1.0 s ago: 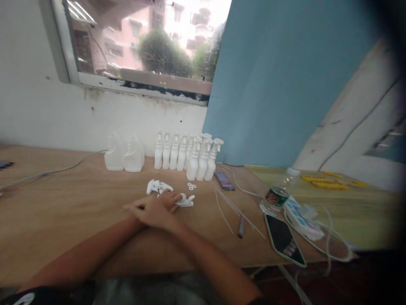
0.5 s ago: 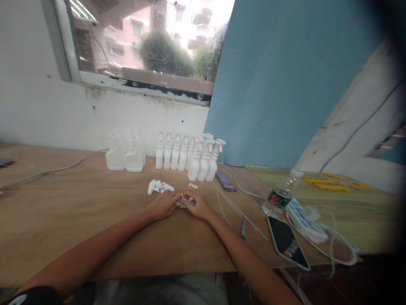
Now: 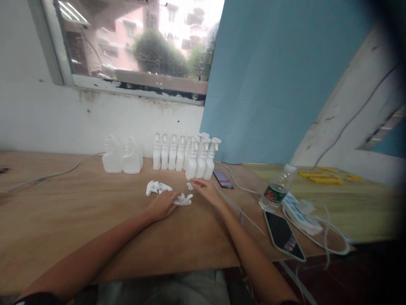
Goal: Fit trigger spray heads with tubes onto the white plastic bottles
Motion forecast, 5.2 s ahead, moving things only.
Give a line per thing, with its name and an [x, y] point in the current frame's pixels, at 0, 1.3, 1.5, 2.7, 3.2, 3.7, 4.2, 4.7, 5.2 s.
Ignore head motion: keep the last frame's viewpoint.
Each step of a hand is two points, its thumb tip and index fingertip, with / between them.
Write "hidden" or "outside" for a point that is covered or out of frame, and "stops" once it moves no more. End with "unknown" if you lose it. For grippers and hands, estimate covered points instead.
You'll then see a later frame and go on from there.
white trigger spray head: [183, 201] [182, 199] [182, 199] [179, 200] [179, 190] [197, 182] [202, 183] [207, 176] [218, 172]
white plastic bottle: [131, 158] [131, 158] [131, 158] [131, 158] [131, 158] [131, 158] [135, 155] [138, 156] [148, 175]
thin translucent dip tube: hidden [202, 173] [202, 171] [191, 171] [177, 174] [177, 175] [176, 176] [175, 177] [191, 170]
left hand: [177, 203]/[181, 196] [177, 205]/[182, 194] [178, 205]/[182, 192] [179, 204]/[180, 194] [178, 194]/[179, 185] [149, 164]/[145, 157] [142, 155]/[126, 150] [144, 161]/[132, 152] [149, 182]/[148, 166]
right hand: [194, 184]/[191, 185] [189, 184]/[191, 188] [184, 184]/[187, 189] [179, 190]/[182, 195] [184, 189]/[182, 186] [195, 185]/[197, 182] [203, 188]/[204, 185] [212, 175]/[210, 177] [223, 172]/[220, 175]

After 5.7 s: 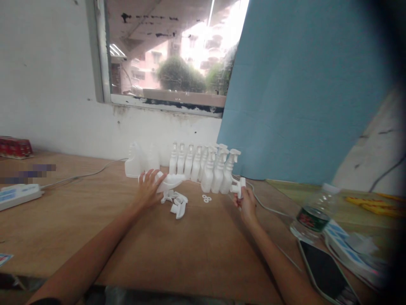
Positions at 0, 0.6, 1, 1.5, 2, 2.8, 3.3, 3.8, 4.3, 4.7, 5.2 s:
white trigger spray head: [239, 187] [207, 185] [210, 190] [213, 195] [213, 195] [213, 196] [213, 196] [206, 199] [200, 204] [200, 205] [215, 190]
white plastic bottle: [166, 182] [173, 190] [176, 193] [178, 196] [178, 197] [178, 198] [179, 198] [173, 197] [165, 197] [166, 195] [183, 183]
left hand: [163, 191]/[166, 175] [171, 200]/[177, 182] [172, 203]/[180, 185] [174, 207]/[182, 189] [175, 209]/[183, 190] [174, 209]/[182, 190] [173, 209]/[182, 192] [178, 207]/[185, 187] [175, 208]/[189, 192] [174, 208]/[189, 194] [171, 185]/[178, 172]
right hand: [242, 187]/[241, 191] [208, 186]/[209, 181] [205, 197]/[206, 185] [203, 200]/[209, 190] [202, 200]/[209, 190] [204, 199]/[207, 191] [204, 201]/[206, 199] [196, 201]/[198, 202] [190, 208]/[193, 210] [190, 209]/[194, 211] [206, 192]/[208, 183]

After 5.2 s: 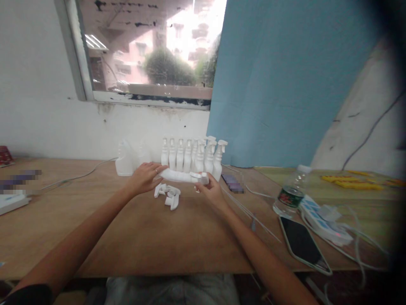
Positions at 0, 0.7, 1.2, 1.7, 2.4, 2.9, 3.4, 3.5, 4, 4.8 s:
white trigger spray head: [203, 178] [187, 144] [194, 145] stops
white trigger spray head: [173, 202] [173, 202] [173, 202] [174, 199] [183, 203] [180, 203] [184, 204] stops
white plastic bottle: [173, 175] [186, 165] [191, 167] stops
left hand: [162, 177]/[169, 165] [188, 170]/[181, 165] [194, 170]/[188, 167] [173, 192]/[161, 197] [179, 206]/[179, 199] [182, 206]/[181, 192] [183, 210]/[182, 201] [182, 209]/[182, 201] [180, 208]/[185, 200] [179, 208]/[181, 202]
right hand: [195, 181]/[198, 173] [195, 200]/[195, 195] [195, 200]/[195, 197] [199, 197]/[196, 196] [196, 191]/[195, 194] [184, 205]/[177, 198] [184, 210]/[183, 202] [184, 210]/[183, 202] [183, 208]/[182, 202] [202, 186]/[200, 185]

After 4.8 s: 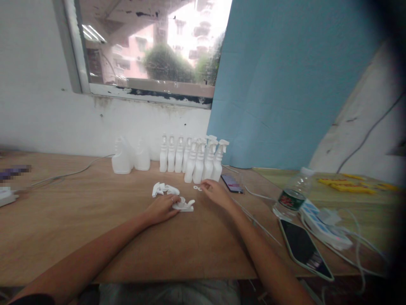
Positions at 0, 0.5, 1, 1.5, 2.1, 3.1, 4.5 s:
white trigger spray head: [184, 206] [184, 206] [185, 206] [185, 206] [185, 206] [184, 206] [181, 196]
thin translucent dip tube: hidden hidden [235, 202] [216, 177] [219, 178] [193, 175] [167, 178]
left hand: [178, 210]/[180, 203] [179, 211]/[181, 201] [179, 212]/[183, 198] [180, 211]/[182, 203] [179, 212]/[183, 201] [180, 212]/[186, 203] [182, 203]/[179, 197]

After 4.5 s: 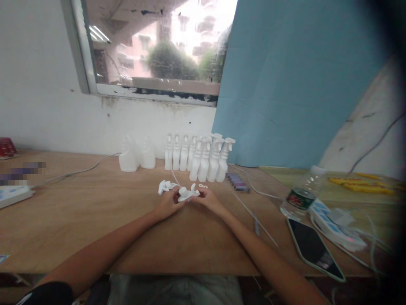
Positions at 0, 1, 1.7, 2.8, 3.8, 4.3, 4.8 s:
white trigger spray head: [187, 194] [218, 179] [230, 172] [230, 173] [217, 182] stops
white plastic bottle: [128, 157] [128, 153] [153, 170] [164, 171] [183, 183] stops
thin translucent dip tube: [174, 175] [189, 176] [199, 173] [204, 174] hidden hidden hidden
left hand: [188, 200]/[185, 195] [139, 161]/[120, 156] [150, 179]/[149, 161] [157, 179]/[159, 163] [170, 192]/[179, 175] [170, 194]/[179, 177] [171, 195]/[180, 178]
right hand: [190, 198]/[192, 196] [220, 174]/[220, 174] [228, 173]/[229, 170] [229, 173]/[230, 171] [209, 189]/[212, 178] stops

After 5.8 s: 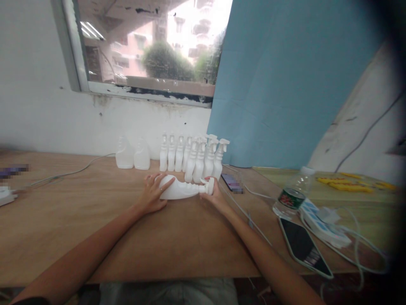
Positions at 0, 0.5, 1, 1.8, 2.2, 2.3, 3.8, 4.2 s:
white trigger spray head: [209, 186] [208, 186] [209, 185] [209, 184] [209, 184] [209, 185] [211, 172] [180, 131]
white plastic bottle: [177, 189] [177, 189] [177, 189] [177, 189] [178, 189] [177, 189] [177, 178] [174, 158]
left hand: [165, 197]/[174, 179] [165, 198]/[174, 179] [165, 198]/[174, 179] [165, 199]/[174, 178] [166, 199]/[174, 178] [170, 200]/[177, 179] [168, 184]/[164, 173] [172, 163]/[164, 164]
right hand: [200, 194]/[207, 180] [200, 190]/[206, 181] [200, 190]/[205, 182] [201, 187]/[205, 183] [201, 187]/[205, 183] [199, 188]/[203, 184] [205, 177]/[207, 166] [196, 194]/[196, 187]

